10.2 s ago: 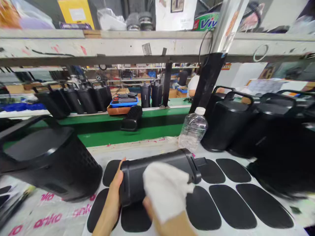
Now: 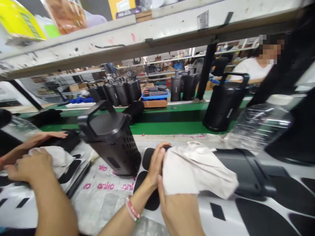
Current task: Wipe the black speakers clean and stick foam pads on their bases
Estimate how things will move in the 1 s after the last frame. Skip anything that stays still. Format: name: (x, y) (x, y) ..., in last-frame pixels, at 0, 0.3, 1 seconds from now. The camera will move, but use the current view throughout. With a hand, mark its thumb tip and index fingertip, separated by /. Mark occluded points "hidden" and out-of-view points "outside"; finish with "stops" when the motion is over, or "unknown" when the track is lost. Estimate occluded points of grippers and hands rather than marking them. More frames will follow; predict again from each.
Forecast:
black speaker with handle: (219, 172) (187, 166) (211, 174)
white wiping cloth: (197, 170) (197, 173) (198, 179)

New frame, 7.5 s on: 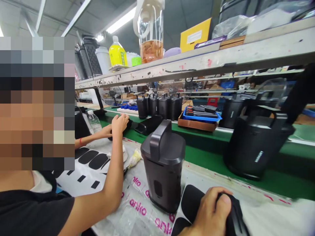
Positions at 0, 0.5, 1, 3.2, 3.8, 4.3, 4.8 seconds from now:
black speaker with handle: (246, 222) (295, 235) outside outside outside outside outside
white wiping cloth: (281, 220) outside outside hidden hidden hidden hidden
left hand: (165, 129)/(164, 126) (151, 118)/(152, 117) (230, 190)/(226, 181) outside/(218, 198) outside/(214, 197) outside/(219, 196) outside/(245, 228)
right hand: (204, 200)/(194, 177) (193, 200)/(184, 181) outside outside unknown

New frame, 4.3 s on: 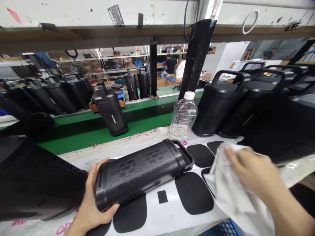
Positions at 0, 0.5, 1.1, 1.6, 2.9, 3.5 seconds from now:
black speaker with handle: (140, 172) (152, 174) (153, 176) (147, 179) (113, 142) (122, 149)
white wiping cloth: (236, 190) (220, 178) (200, 162) (180, 167) (103, 161) (183, 173)
left hand: (117, 195)/(95, 164) (124, 205)/(104, 173) (127, 219)/(112, 167) (124, 207)/(111, 163) (131, 155)/(99, 129) (126, 138)/(88, 128)

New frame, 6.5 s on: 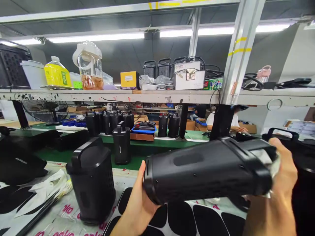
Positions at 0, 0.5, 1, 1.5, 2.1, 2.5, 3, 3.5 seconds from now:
black speaker with handle: (207, 172) (221, 187) (146, 169) (168, 171) (182, 193) (190, 201) (184, 183) outside
black foam pad: (209, 222) (209, 222) (209, 222) (209, 222) (209, 222) outside outside hidden
left hand: (147, 164)/(163, 167) (184, 233)/(160, 163) (153, 198)/(120, 149) (169, 192)/(156, 156) (181, 211)/(170, 178) (184, 227)/(173, 176) (186, 210)/(174, 166) outside/(196, 223)

